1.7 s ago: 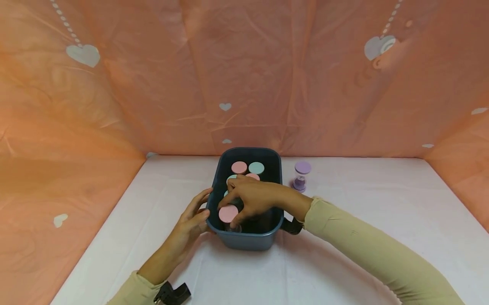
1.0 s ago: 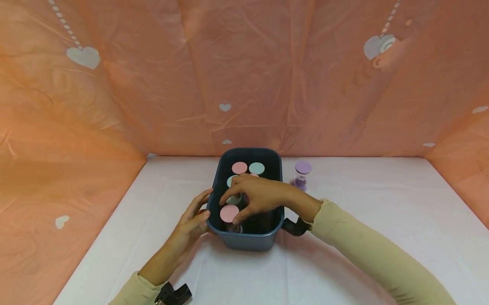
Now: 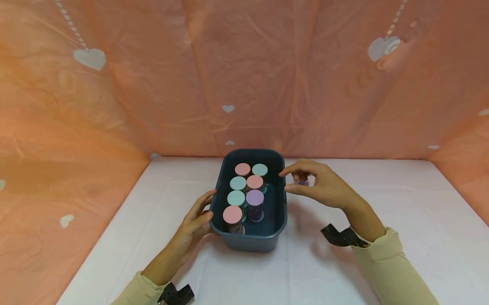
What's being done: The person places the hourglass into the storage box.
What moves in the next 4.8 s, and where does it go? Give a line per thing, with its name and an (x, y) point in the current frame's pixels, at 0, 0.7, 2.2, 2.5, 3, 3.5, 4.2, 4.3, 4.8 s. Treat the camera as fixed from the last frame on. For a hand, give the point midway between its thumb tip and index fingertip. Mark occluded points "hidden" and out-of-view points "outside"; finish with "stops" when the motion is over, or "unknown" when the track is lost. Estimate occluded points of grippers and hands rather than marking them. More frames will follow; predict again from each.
purple hourglass: (303, 180) (303, 180) (306, 182) (306, 182) (306, 184) (306, 184) (310, 175) stops
right hand: (282, 184) (299, 169) (300, 174) (300, 175) (299, 177) (300, 176) (305, 168) stops

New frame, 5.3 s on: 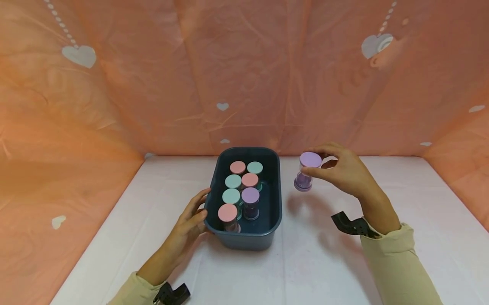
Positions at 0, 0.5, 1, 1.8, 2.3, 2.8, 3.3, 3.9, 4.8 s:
purple hourglass: (306, 172) (305, 171) (304, 172) (283, 181) (268, 193) (263, 204) (258, 211) (255, 218) (250, 221)
right hand: (300, 162) (301, 161) (299, 161) (281, 172) (264, 186) (255, 199) (250, 207) (247, 216) (244, 220)

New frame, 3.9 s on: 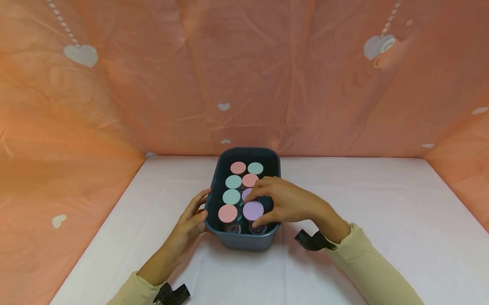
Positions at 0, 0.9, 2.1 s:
right hand: (247, 217) (245, 221) (250, 204)

